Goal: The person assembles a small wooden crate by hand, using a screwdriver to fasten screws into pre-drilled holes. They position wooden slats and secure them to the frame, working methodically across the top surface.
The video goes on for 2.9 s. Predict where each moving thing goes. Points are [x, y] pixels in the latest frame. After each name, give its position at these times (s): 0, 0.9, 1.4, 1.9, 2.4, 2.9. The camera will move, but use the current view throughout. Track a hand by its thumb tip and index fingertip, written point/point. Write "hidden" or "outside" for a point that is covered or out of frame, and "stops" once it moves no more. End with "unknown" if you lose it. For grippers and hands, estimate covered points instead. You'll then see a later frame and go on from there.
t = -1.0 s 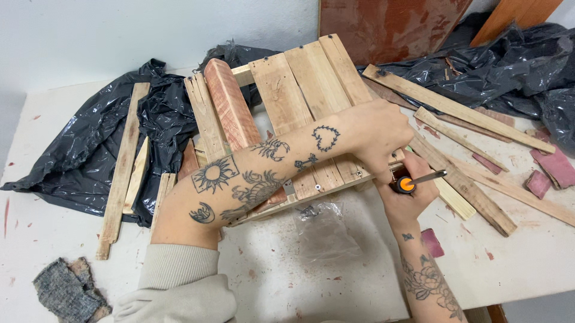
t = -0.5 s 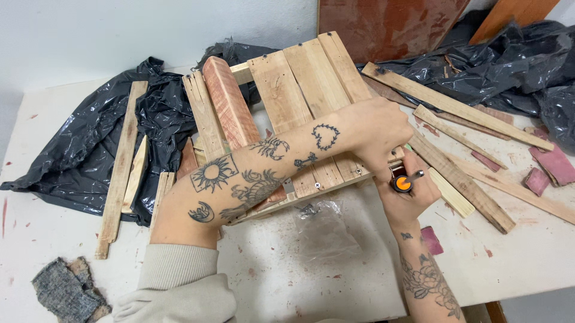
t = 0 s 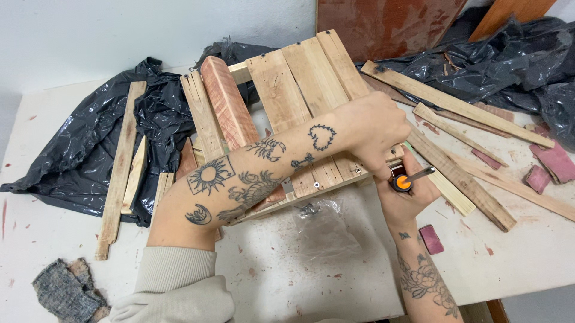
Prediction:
left hand: [382, 175]/[384, 144] [387, 169]/[397, 157] [386, 171]/[393, 151] [383, 171]/[387, 143] [386, 183]/[387, 142] [386, 180]/[386, 147]

